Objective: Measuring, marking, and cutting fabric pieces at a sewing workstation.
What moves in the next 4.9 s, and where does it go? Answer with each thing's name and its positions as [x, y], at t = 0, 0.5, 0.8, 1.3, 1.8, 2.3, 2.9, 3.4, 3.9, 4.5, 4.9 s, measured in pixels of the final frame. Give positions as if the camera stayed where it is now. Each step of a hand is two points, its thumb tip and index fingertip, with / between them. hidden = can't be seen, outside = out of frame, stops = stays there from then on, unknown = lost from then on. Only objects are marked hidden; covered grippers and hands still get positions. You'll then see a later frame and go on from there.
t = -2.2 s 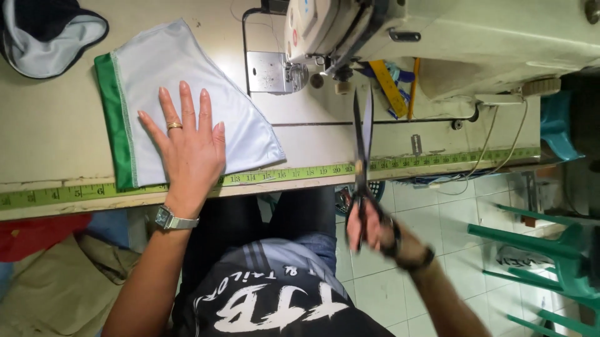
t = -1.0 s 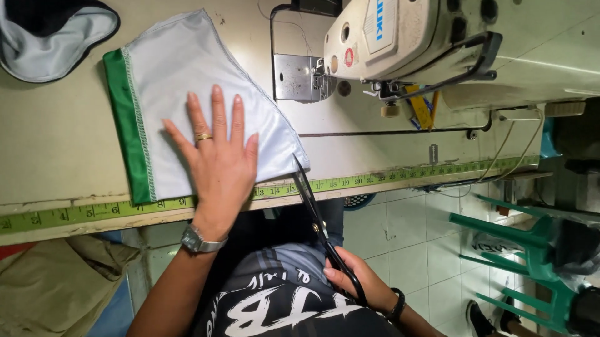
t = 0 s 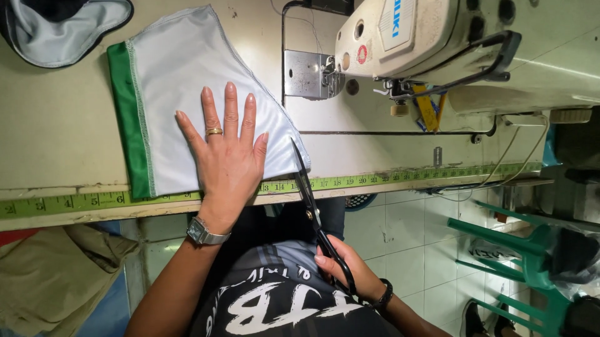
black tailor's scissors: [312, 215] [313, 219] [315, 219] [317, 217] [314, 209] [313, 208] [316, 209] [308, 199] [309, 196] stops
left hand: [267, 134]/[253, 94] [259, 132]/[241, 91] [259, 131]/[242, 90] [259, 131]/[243, 91] [255, 132]/[240, 90] [263, 134]/[239, 89] [263, 136]/[240, 90] [262, 137]/[247, 93] stops
right hand: [315, 257]/[321, 263] [316, 261]/[326, 269] [317, 261]/[330, 270] [318, 259]/[331, 265] [317, 250]/[328, 256] [316, 248]/[329, 255] [319, 252]/[332, 256] [315, 240]/[328, 249] [316, 238]/[328, 245] [318, 236]/[333, 240] [324, 239]/[338, 246]

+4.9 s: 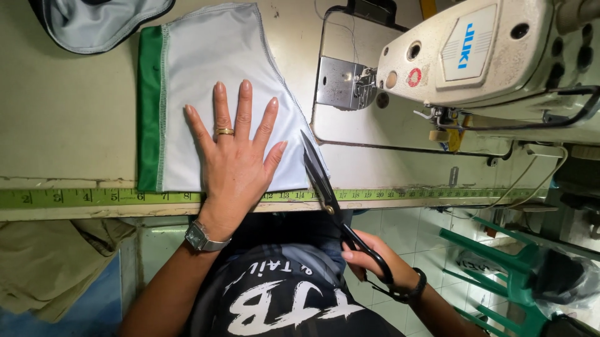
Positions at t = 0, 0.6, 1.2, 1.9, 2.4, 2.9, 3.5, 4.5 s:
black tailor's scissors: [332, 208] [330, 200] [326, 189] [330, 187] [326, 175] [327, 173] [320, 158] [316, 157]
left hand: [289, 145]/[278, 98] [290, 147]/[283, 99] [290, 147]/[271, 96] [290, 148]/[271, 95] [289, 146]/[270, 94] [289, 146]/[270, 94] [290, 147]/[269, 95] [287, 144]/[263, 93]
right hand: [341, 253]/[353, 262] [335, 242]/[349, 252] [332, 232]/[346, 236] [334, 229]/[350, 233] [332, 217]/[346, 221] [335, 214]/[349, 217] [329, 200]/[344, 203] [324, 201]/[337, 207]

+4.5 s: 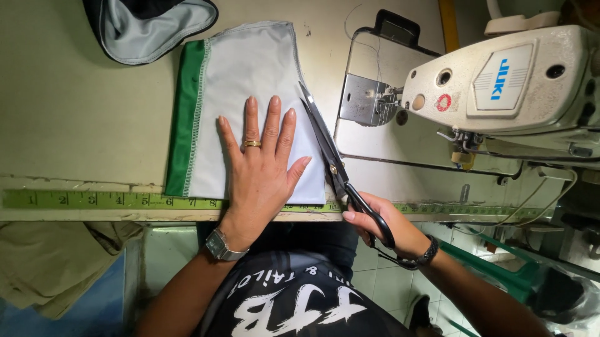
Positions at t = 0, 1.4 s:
left hand: [311, 157]/[293, 109] [286, 125]/[273, 76]
right hand: [343, 214]/[355, 220] [334, 204]/[347, 214]

